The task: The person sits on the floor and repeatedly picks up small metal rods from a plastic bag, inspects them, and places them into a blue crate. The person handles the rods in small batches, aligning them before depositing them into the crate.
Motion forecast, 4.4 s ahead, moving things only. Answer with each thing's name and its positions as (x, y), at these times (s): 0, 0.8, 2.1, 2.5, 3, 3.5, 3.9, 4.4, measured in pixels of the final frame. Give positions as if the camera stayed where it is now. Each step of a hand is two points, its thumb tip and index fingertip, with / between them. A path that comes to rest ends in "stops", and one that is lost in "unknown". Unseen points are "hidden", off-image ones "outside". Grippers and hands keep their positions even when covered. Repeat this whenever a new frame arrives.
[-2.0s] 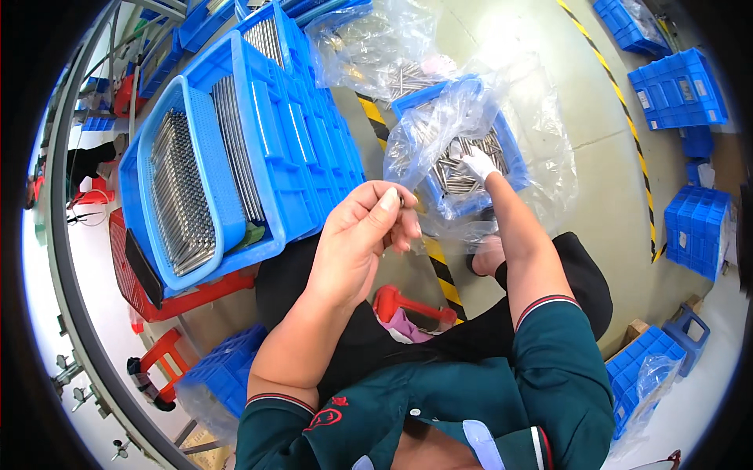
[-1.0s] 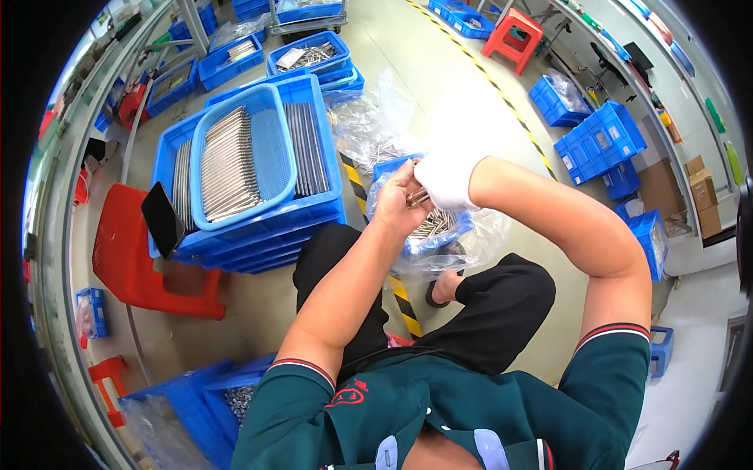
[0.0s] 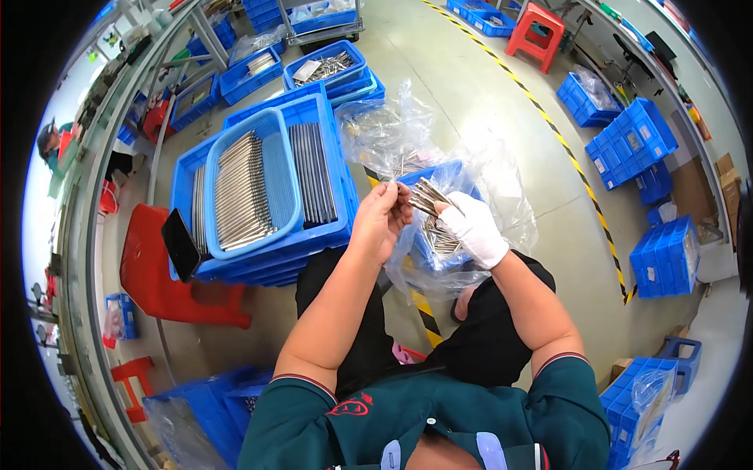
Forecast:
bunch of small metal rods: (429, 199) (438, 198) (435, 206) (433, 205) (434, 206) (434, 208) (436, 205) (444, 215)
left hand: (392, 184)/(404, 192) (410, 197)/(415, 202) (412, 202)/(413, 205) (406, 195)/(408, 208) (409, 201)/(415, 204) (413, 203)/(418, 201) (418, 196)/(422, 203) (414, 196)/(420, 200)
right hand: (439, 207)/(444, 215) (445, 204)/(450, 207) (441, 212)/(451, 213) (442, 210)/(451, 213) (444, 211)/(452, 213) (445, 213)/(450, 213) (444, 208)/(449, 210) (453, 218)/(453, 224)

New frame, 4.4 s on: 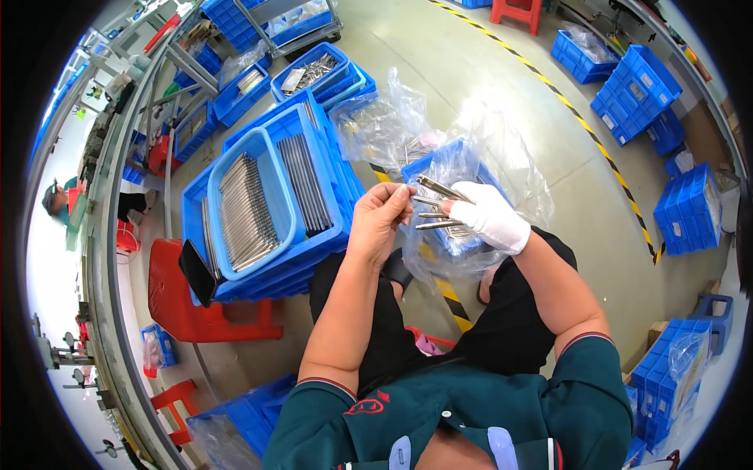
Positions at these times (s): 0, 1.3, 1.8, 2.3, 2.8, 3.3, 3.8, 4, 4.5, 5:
bunch of small metal rods: (438, 203) (433, 207) (434, 204) (430, 212) (431, 216) stops
left hand: (404, 189)/(412, 192) (401, 198)/(412, 196) (412, 198)/(416, 193) (397, 189)/(400, 194) (410, 205)/(407, 206) (400, 197)/(401, 198) (409, 210)/(408, 207) (409, 204)/(408, 207) (411, 199)/(410, 200) (410, 195)/(406, 203)
right hand: (447, 205)/(450, 211) (439, 211)/(441, 217) (441, 205)/(442, 216) (438, 213)/(443, 226) (434, 219)/(442, 223) (433, 221)/(442, 226) (435, 229)/(443, 231) (433, 227)/(444, 233) (435, 221)/(447, 227) (438, 225)/(449, 228)

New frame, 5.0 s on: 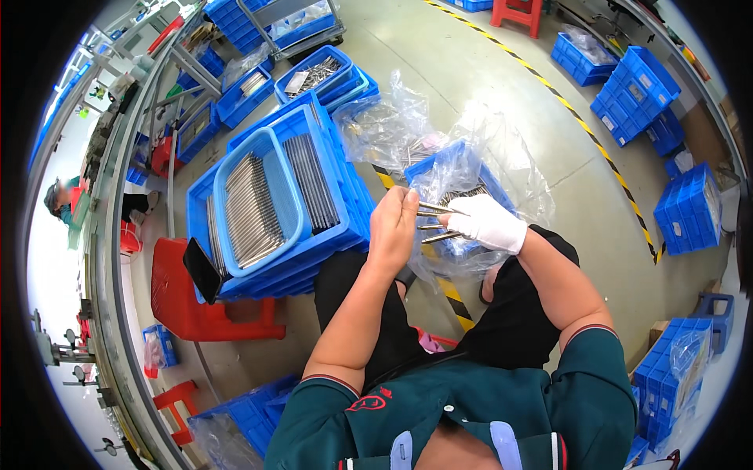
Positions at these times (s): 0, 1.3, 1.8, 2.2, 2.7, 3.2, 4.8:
bunch of small metal rods: (438, 219) (441, 222) (440, 230) (439, 227) (457, 279) (467, 259) (430, 214)
left hand: (416, 193)/(411, 200) (419, 191)/(424, 205) (424, 196)/(427, 208) (434, 206)/(426, 213) (458, 266)/(448, 266) (434, 242)/(437, 250) (407, 170)/(399, 179)
right hand: (443, 222)/(453, 225) (451, 222)/(459, 233) (434, 223)/(437, 241) (439, 223)/(446, 228) (459, 275)/(464, 277) (472, 253)/(476, 271) (430, 204)/(426, 215)

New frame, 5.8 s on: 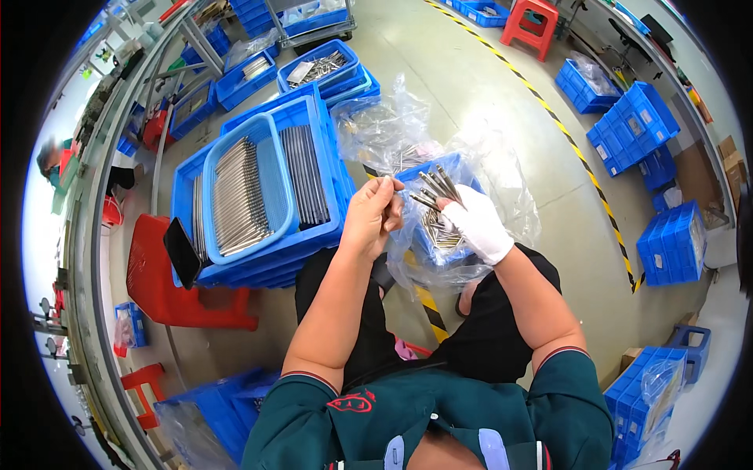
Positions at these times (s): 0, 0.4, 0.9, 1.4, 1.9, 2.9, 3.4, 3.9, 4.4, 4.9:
bunch of small metal rods: (437, 192) (436, 193) (434, 199) (435, 202) (442, 196) (432, 206) (430, 211) (430, 217) (430, 220) (425, 226)
left hand: (387, 178)/(400, 189) (396, 186)/(410, 194) (406, 191)/(414, 198) (408, 195)/(415, 203) (414, 196)/(422, 202) (412, 204)/(409, 207) (414, 209)/(411, 209) (403, 204)/(403, 206) (405, 213)/(404, 210) (409, 207)/(408, 206)
right hand: (442, 203)/(444, 213) (443, 207)/(447, 208) (443, 211)/(447, 210) (442, 212)/(447, 213) (446, 205)/(450, 208) (439, 216)/(442, 217) (437, 221)/(444, 222) (435, 227)/(440, 232) (435, 227)/(437, 238) (430, 224)/(435, 240)

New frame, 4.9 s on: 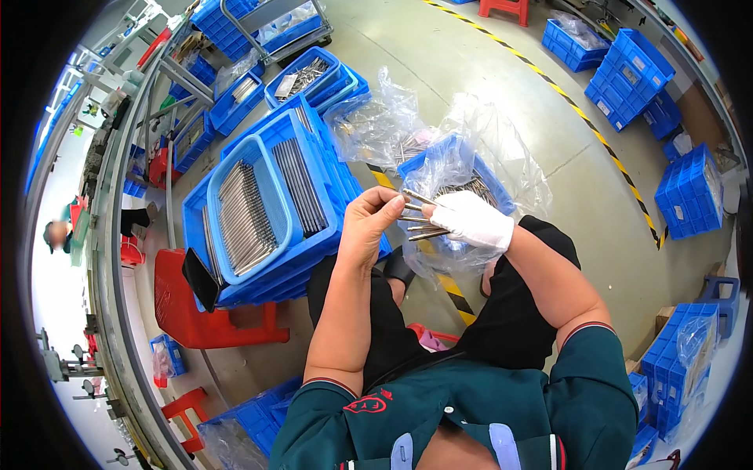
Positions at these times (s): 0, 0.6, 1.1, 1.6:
bunch of small metal rods: (422, 215) (423, 213) (424, 234) (415, 207)
small dark metal gauge piece: (405, 204) (393, 194) (404, 216) hidden
left hand: (401, 199)/(401, 198) (393, 198)/(391, 196) (404, 215)/(403, 209) (378, 182)/(390, 185)
right hand: (425, 213)/(437, 227) (425, 217)/(433, 221) (425, 233)/(441, 240) (421, 221)/(428, 217)

